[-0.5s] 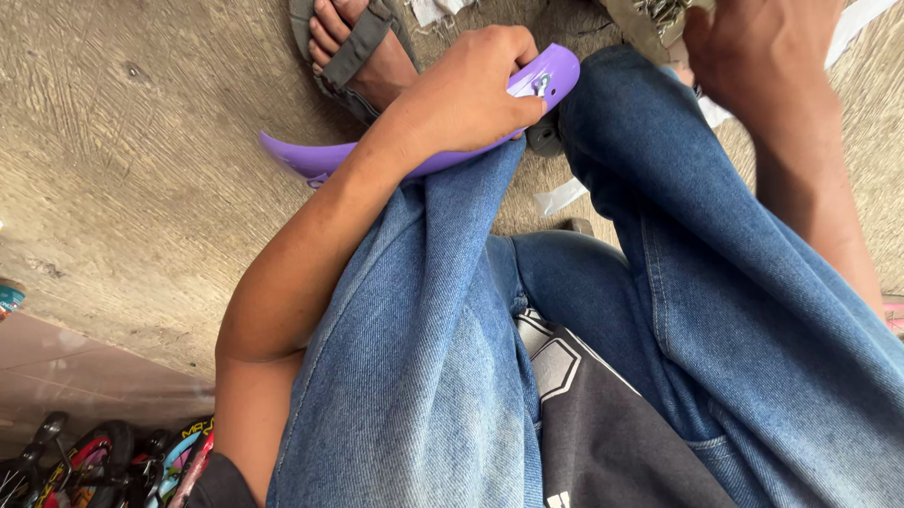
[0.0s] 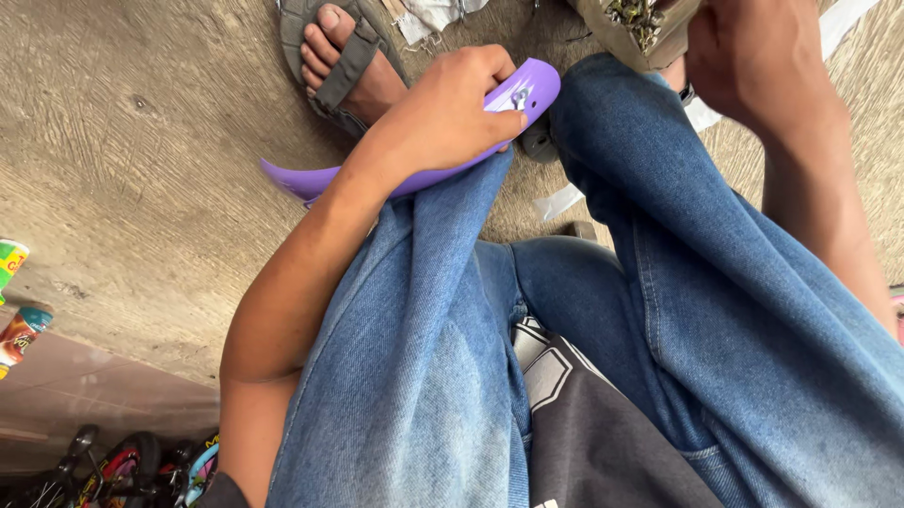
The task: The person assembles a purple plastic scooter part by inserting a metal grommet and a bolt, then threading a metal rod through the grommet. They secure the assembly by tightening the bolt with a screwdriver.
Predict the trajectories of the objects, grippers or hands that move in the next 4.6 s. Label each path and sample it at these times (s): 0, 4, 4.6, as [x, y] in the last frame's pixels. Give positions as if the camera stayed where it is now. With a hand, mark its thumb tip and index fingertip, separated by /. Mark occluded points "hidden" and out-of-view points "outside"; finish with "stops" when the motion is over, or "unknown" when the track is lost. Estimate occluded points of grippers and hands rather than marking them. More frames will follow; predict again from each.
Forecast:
purple plastic fender: [421, 178] [439, 164] [438, 162]

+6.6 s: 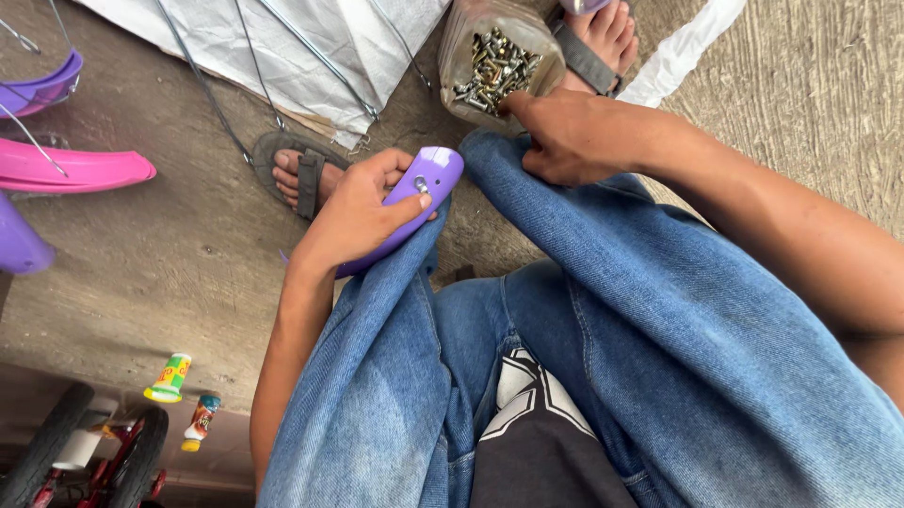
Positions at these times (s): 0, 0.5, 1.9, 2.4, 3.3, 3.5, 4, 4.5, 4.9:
purple plastic fender: [388, 243] [396, 238] [400, 236] [400, 237] [401, 232] [391, 201] [244, 210] [307, 191] [356, 185]
small metal nut: hidden hidden hidden hidden hidden hidden [591, 114] [494, 328] hidden
metal eyelet bracket with bolt: [421, 185] [429, 181] [435, 175] [441, 172] [442, 160] [417, 196] hidden hidden hidden
left hand: [429, 200]/[428, 180] [437, 195]/[434, 176] [443, 189]/[441, 168] [450, 184]/[449, 162] [447, 171]/[443, 148] [427, 214]/[415, 175] [480, 320]/[493, 296] [523, 392]/[561, 369] [511, 393]/[562, 385]
right hand: [536, 155]/[513, 112] [544, 147]/[517, 97] [555, 177]/[522, 102] [527, 93]/[502, 71] [519, 67]/[537, 56] [539, 82]/[539, 73] [588, 174]/[575, 143] [572, 363]/[505, 316] [586, 388]/[495, 325]

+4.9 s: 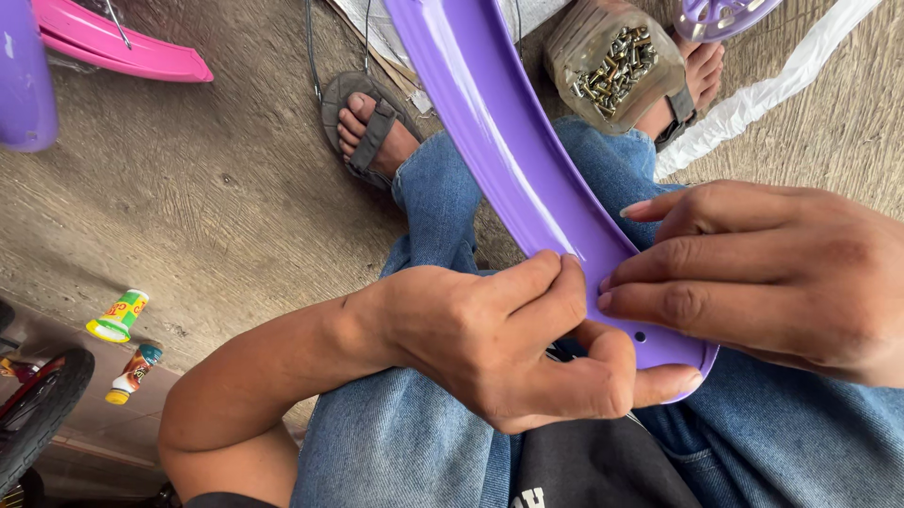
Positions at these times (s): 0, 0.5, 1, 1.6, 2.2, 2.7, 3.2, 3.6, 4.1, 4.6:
purple plastic fender: [506, 141] [516, 147] [513, 150] [507, 152] [513, 158] [513, 160] [514, 162] [512, 164] stops
left hand: [612, 356]/[678, 349] [622, 353]/[689, 350] [627, 353]/[692, 348] [621, 348]/[694, 351] [627, 352]/[693, 347] [625, 356]/[706, 352] [630, 346]/[695, 343] [632, 353]/[703, 349] stops
right hand: [683, 360]/[614, 291] [657, 345]/[620, 304] [675, 347]/[627, 292] [682, 352]/[627, 294] [672, 344]/[631, 298] [672, 338]/[637, 290] [670, 339]/[635, 290] [663, 337]/[637, 289] [676, 337]/[638, 290] [683, 337]/[638, 292]

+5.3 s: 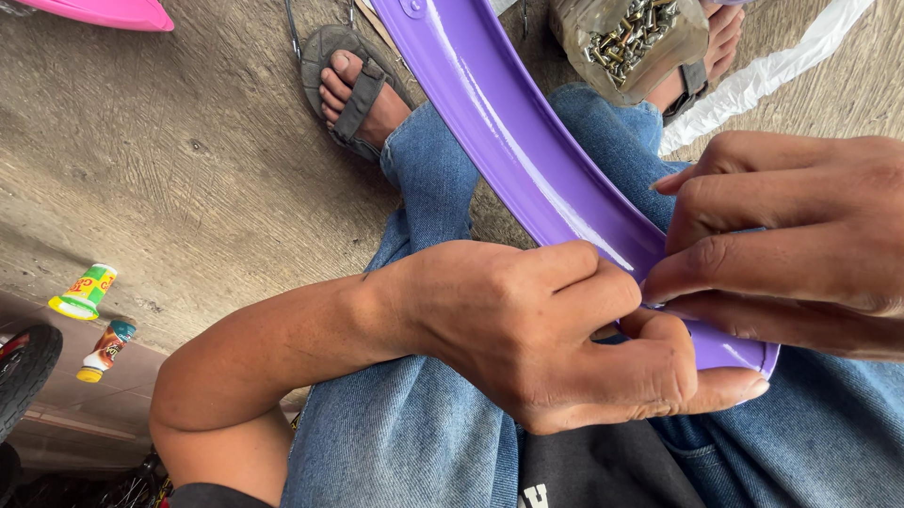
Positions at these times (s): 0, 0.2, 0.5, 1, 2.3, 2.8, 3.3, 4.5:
purple plastic fender: [525, 148] [530, 147] [520, 148] [533, 149] [536, 146] [523, 153] [523, 150] [593, 205]
left hand: [646, 345]/[732, 362] [648, 353]/[736, 366] [648, 351]/[737, 361] [647, 354]/[734, 357] [661, 359]/[744, 355] [654, 356]/[738, 352] [648, 350]/[734, 353] [621, 235]/[635, 176]
right hand: [683, 330]/[650, 289] [683, 332]/[653, 293] [688, 335]/[654, 289] [692, 334]/[646, 279] [702, 337]/[652, 286] [738, 361]/[667, 291] [744, 356]/[669, 281] [722, 238]/[755, 114]

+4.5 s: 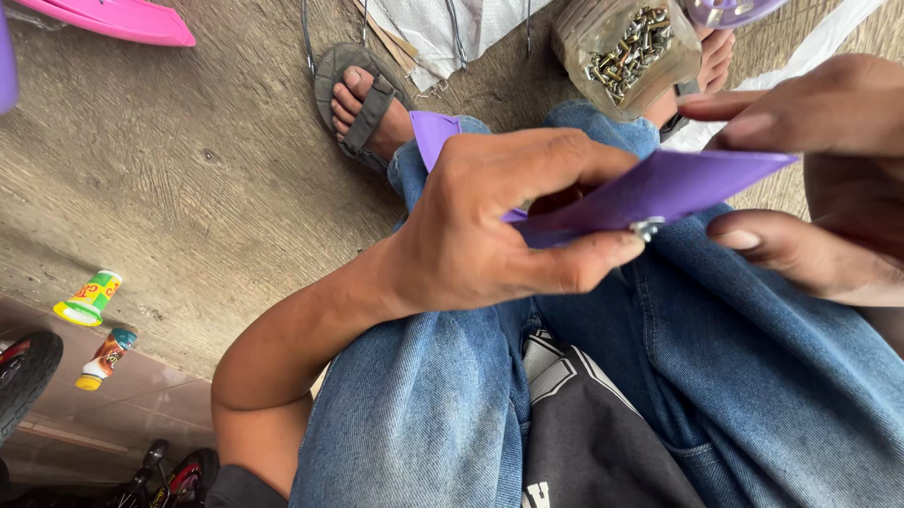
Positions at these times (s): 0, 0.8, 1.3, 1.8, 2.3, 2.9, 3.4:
purple plastic fender: [593, 212] [602, 212] [614, 204] [617, 194] [607, 280] [603, 285] [605, 288]
metal eyelet bracket with bolt: [646, 227] [635, 236] [646, 228] [637, 227] [667, 300] [660, 305] [670, 301]
left hand: [620, 240]/[632, 186] [620, 265]/[626, 205] [623, 268]/[623, 205] [606, 260]/[618, 210] [623, 274]/[642, 267] [622, 286]/[631, 281] [620, 292]/[644, 279]
right hand: [715, 245]/[742, 131] [675, 226]/[703, 168] [685, 218]/[706, 155] [676, 211]/[690, 167] [720, 311]/[731, 253] [709, 321]/[715, 263] [719, 306]/[727, 252]

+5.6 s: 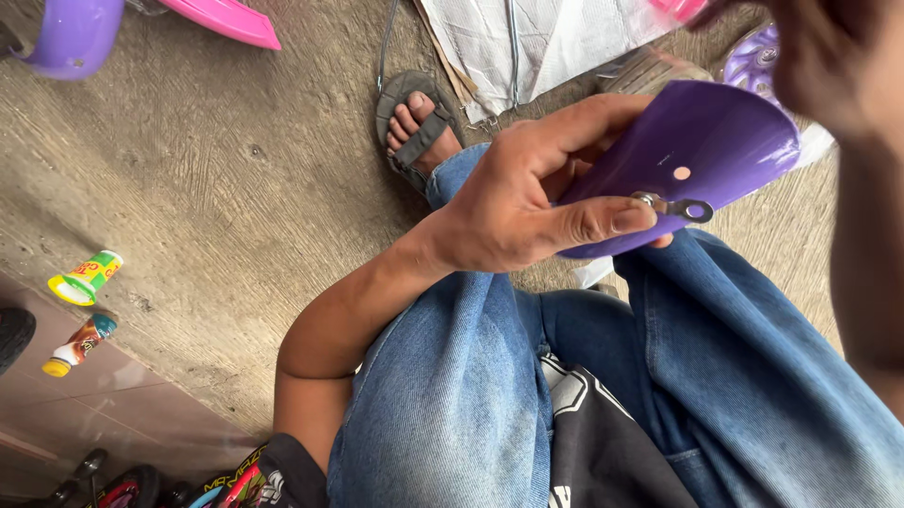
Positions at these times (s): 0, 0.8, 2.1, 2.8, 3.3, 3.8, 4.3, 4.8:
purple plastic fender: [657, 162] [621, 206] [681, 159] [686, 157] [685, 145] [686, 146] [687, 164] [681, 164]
bent metal rod: hidden [693, 137] [691, 111] [687, 105] [683, 104] [685, 111] [684, 124] [672, 127]
metal eyelet bracket with bolt: [675, 209] [662, 159] [713, 201] [726, 186] [716, 163] [728, 168] [726, 183] [712, 176]
left hand: [633, 220]/[669, 125] [627, 166]/[664, 110] [679, 207]/[695, 152] [690, 212]/[710, 153] [679, 192]/[696, 125] [685, 194]/[707, 138] [703, 220]/[713, 176] [695, 201]/[703, 167]

